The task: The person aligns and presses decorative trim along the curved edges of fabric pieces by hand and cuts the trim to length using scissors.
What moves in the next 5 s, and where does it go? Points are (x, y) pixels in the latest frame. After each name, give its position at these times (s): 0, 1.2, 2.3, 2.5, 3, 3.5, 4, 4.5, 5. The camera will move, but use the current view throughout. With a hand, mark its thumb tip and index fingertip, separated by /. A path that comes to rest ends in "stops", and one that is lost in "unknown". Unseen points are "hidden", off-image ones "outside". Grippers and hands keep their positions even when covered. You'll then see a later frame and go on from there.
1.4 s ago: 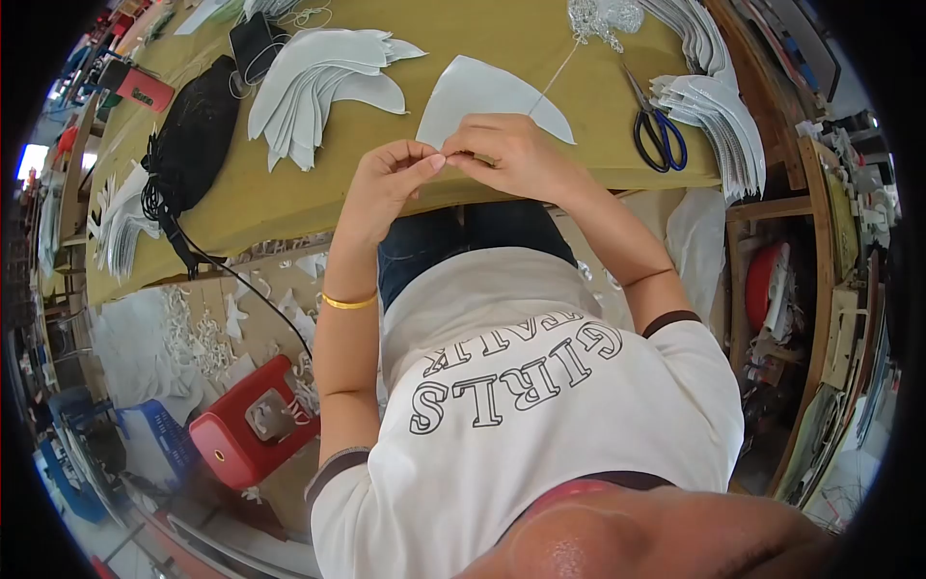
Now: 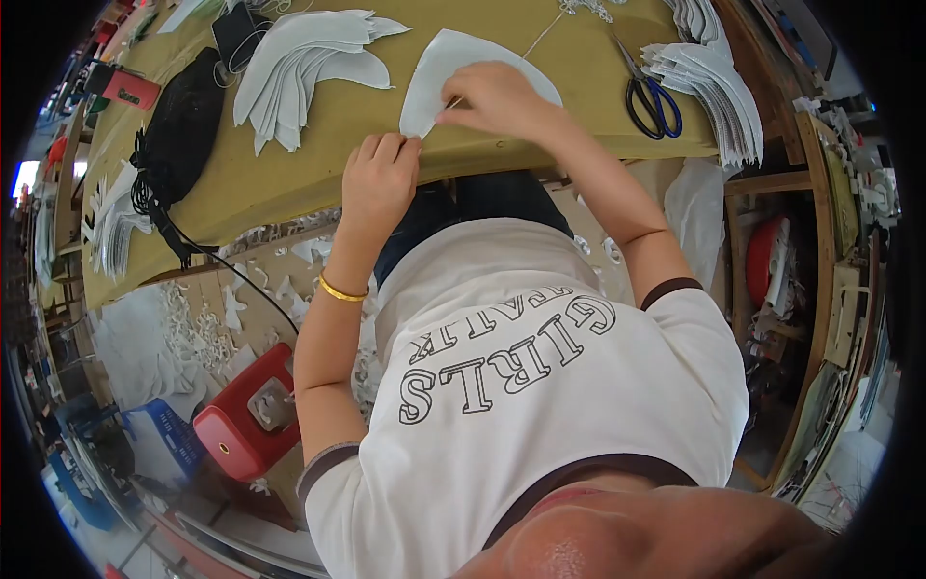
white curved fabric piece: (449, 61) (458, 58) (466, 56) (471, 55) (466, 100) (465, 99) (466, 94) (473, 88) (476, 84)
bundle of silver decorative trim: (584, 6) (543, 27) (552, 32) (564, 25) (538, 37) (542, 45) (539, 46) (552, 40) (553, 40)
left hand: (413, 153)/(418, 140) (444, 139)/(437, 122) (468, 127)/(458, 94) (460, 143)/(455, 96) (496, 181)/(487, 136) (501, 170)/(487, 131) (507, 155)/(491, 121) (503, 140)/(496, 112) (516, 135)/(505, 108)
right hand: (446, 110)/(452, 99) (465, 93)/(490, 80) (464, 77)/(479, 71) (490, 73)/(508, 63) (491, 99)/(503, 100) (496, 105)/(509, 106) (498, 108)/(513, 106) (521, 85)/(529, 84) (524, 92)/(536, 90)

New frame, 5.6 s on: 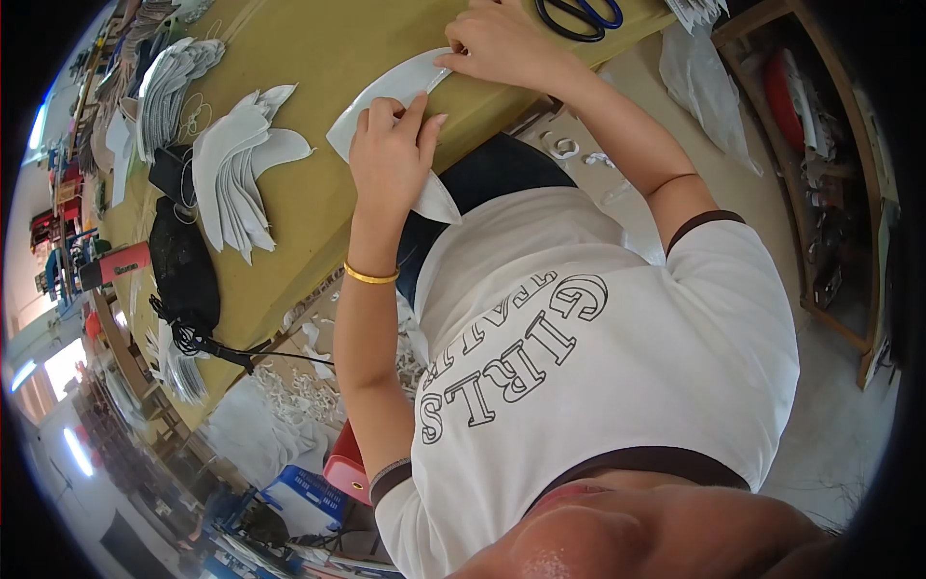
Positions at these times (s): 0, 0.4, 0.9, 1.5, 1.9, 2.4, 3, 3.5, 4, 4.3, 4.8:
white curved fabric piece: (370, 104) (366, 108) (360, 126) (357, 128) (358, 136) (408, 142) (396, 132) (406, 111) (392, 109) (387, 125) outside
blue-handled scissors: (573, 9) (573, 9) (573, 9) (573, 9) outside (586, 56) (551, 86) (575, 51) outside outside outside
bundle of silver decorative trim: (446, 6) (466, 2) outside outside outside outside outside outside stops
left hand: (441, 121)/(422, 100) (438, 111)/(423, 94) (451, 94)/(440, 82) (455, 85)/(446, 72) (462, 58)/(446, 59) (463, 46)/(454, 50) (462, 45)/(456, 48) (386, 21)/(388, 22) (372, 134)/(343, 115) (353, 141)/(331, 116) (216, 187)/(199, 205)
right hand: (445, 61)/(465, 50) (449, 61)/(469, 54) (457, 48)/(482, 40) (458, 51)/(477, 40) (554, 5)/outside (587, 78)/(594, 64) (557, 123)/(583, 81) (580, 67)/(592, 39) (496, 12)/outside (414, 99)/(408, 79) unknown

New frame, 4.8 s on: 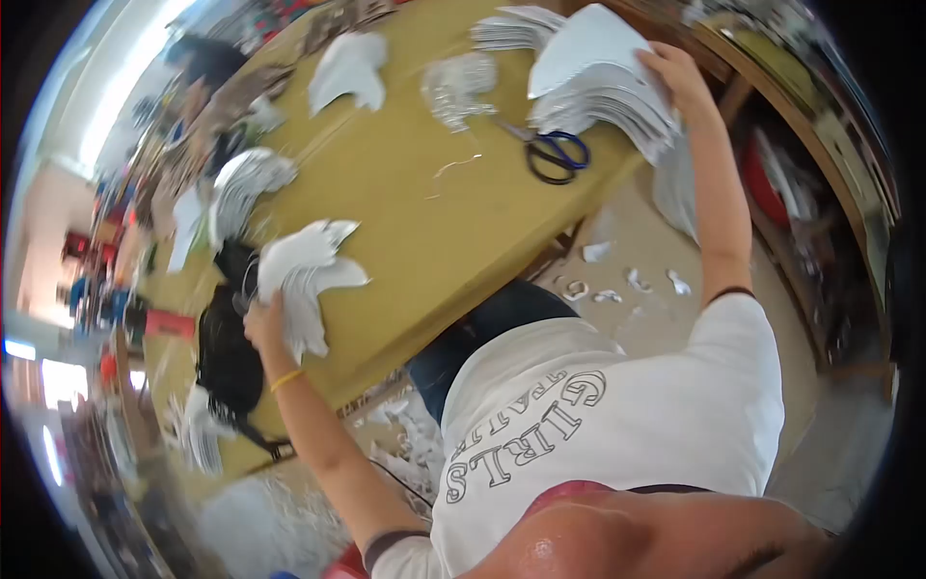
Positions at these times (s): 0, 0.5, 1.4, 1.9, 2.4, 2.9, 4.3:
white curved fabric piece: (587, 43) (576, 91) stops
white curved fabric piece: (282, 258) (275, 265) (422, 228) (423, 225) (417, 229) (391, 249) (404, 245)
left hand: (278, 291)/(258, 301) (278, 301)/(251, 302) (416, 259)/(403, 245) (429, 252)/(425, 243) (425, 390)/(423, 385) (412, 302)/(410, 288) (407, 331)/(402, 325)
right hand: (635, 51)/(634, 50) (498, 141)/(489, 124) (434, 205)/(424, 201) (434, 213)/(425, 210) (426, 195)/(417, 183) (421, 287)/(398, 281) (414, 310)/(411, 306)

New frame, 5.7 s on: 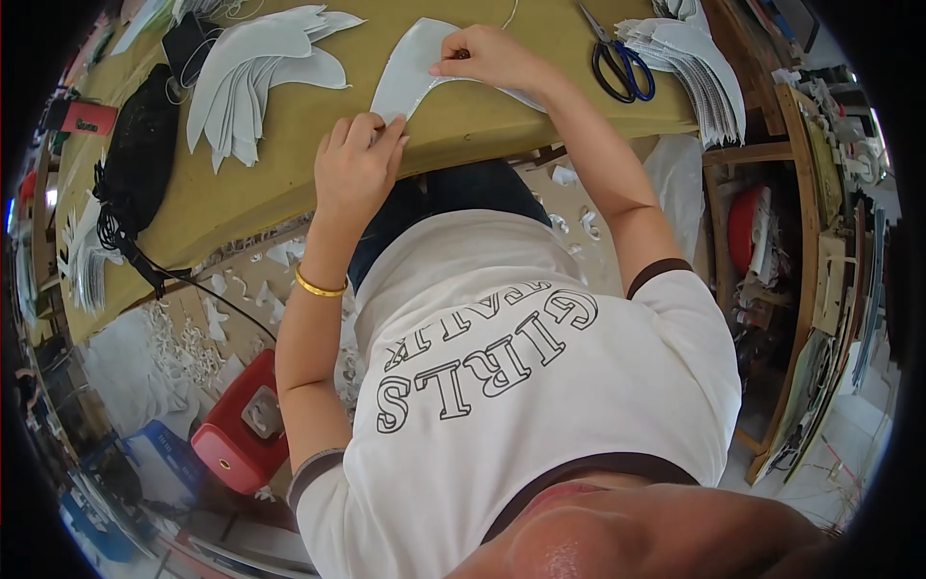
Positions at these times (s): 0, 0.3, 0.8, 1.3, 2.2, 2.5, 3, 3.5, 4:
white curved fabric piece: (422, 52) (421, 51) (420, 50) (431, 59) (440, 82) (439, 81) (443, 75) (449, 72) (451, 66)
bundle of silver decorative trim: (512, 14) (510, 18) (507, 22) (510, 26) (516, 35) (518, 38) hidden hidden hidden
left hand: (401, 141)/(401, 122) (412, 142)/(408, 117) (432, 129)/(422, 98) (447, 168)/(435, 107) (479, 161)/(463, 122) (485, 156)/(465, 116) (488, 140)/(470, 104) (491, 134)/(479, 97) (498, 129)/(491, 91)
right hand: (432, 74)/(450, 71) (429, 73)/(446, 67) (428, 74)/(447, 67) (460, 70)/(477, 60) (468, 92)/(486, 86) (472, 92)/(491, 90) (489, 81)/(506, 78) (504, 79)/(517, 79) (505, 83)/(520, 82)

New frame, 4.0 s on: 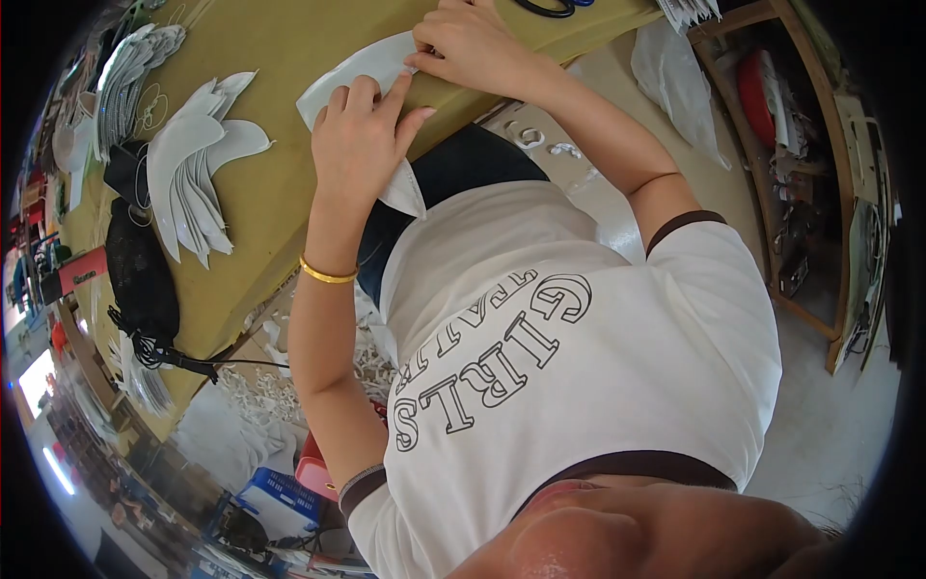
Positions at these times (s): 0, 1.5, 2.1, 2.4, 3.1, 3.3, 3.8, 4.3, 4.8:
white curved fabric piece: (347, 78) (341, 155) (350, 150) (356, 143) (373, 163) (374, 168) (376, 172) stops
blue-handled scissors: (550, 4) (550, 4) (550, 4) (550, 4) (545, 54) (526, 65) (515, 68) stops
left hand: (428, 115)/(403, 79) (427, 102)/(401, 73) (427, 88)/(406, 59) (432, 79)/(414, 55) (415, 33)/(404, 44) stops
right hand: (414, 62)/(431, 52) (409, 46)/(423, 38) (417, 27)/(431, 21) (436, 8)/outside (549, 85)/(561, 50) (532, 106)/(556, 57) (523, 106)/(550, 65) (529, 102)/(547, 62) (531, 102)/(550, 69)

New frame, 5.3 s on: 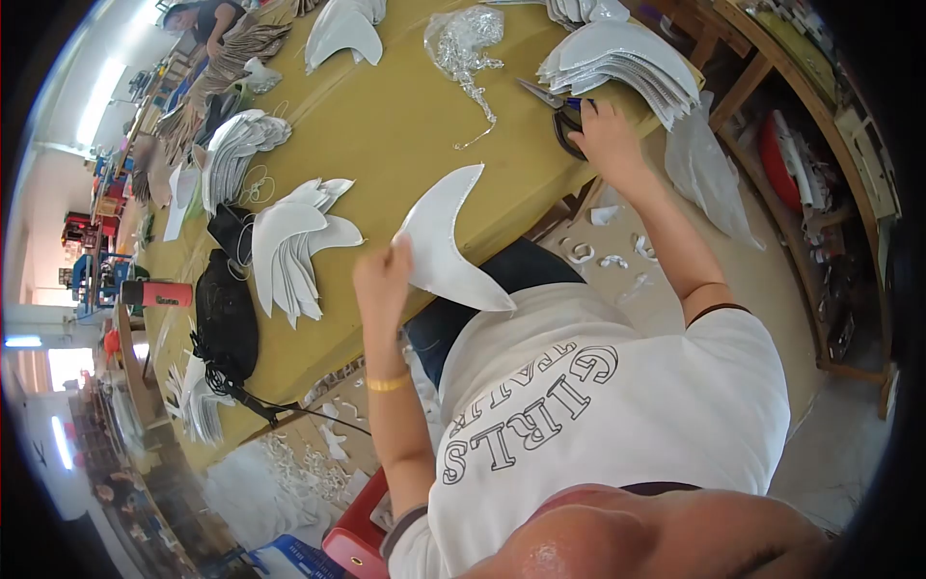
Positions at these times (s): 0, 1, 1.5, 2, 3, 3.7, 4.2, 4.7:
white curved fabric piece: (431, 243) (611, 38) (590, 48) stops
white curved fabric piece: (276, 226) (275, 222) (332, 177) (403, 197) (373, 215) (374, 230) stops
bundle of silver decorative trim: (463, 43) (463, 43) (463, 43) (446, 51) (440, 52) (440, 52) (434, 58) (415, 73)
left hand: (408, 245)/(399, 256) (272, 274)/(250, 283) (315, 255)/(300, 252) (391, 247)/(366, 237) (407, 231)/(404, 227) (441, 337)/(437, 333) (374, 322)/(346, 305) (402, 296)/(356, 280)
right hand: (574, 132)/(587, 113) (671, 41)/(682, 30) (448, 153)/(454, 146) outside (405, 182)/(388, 177) (415, 191)/(386, 177) outside (469, 126)/(446, 118)

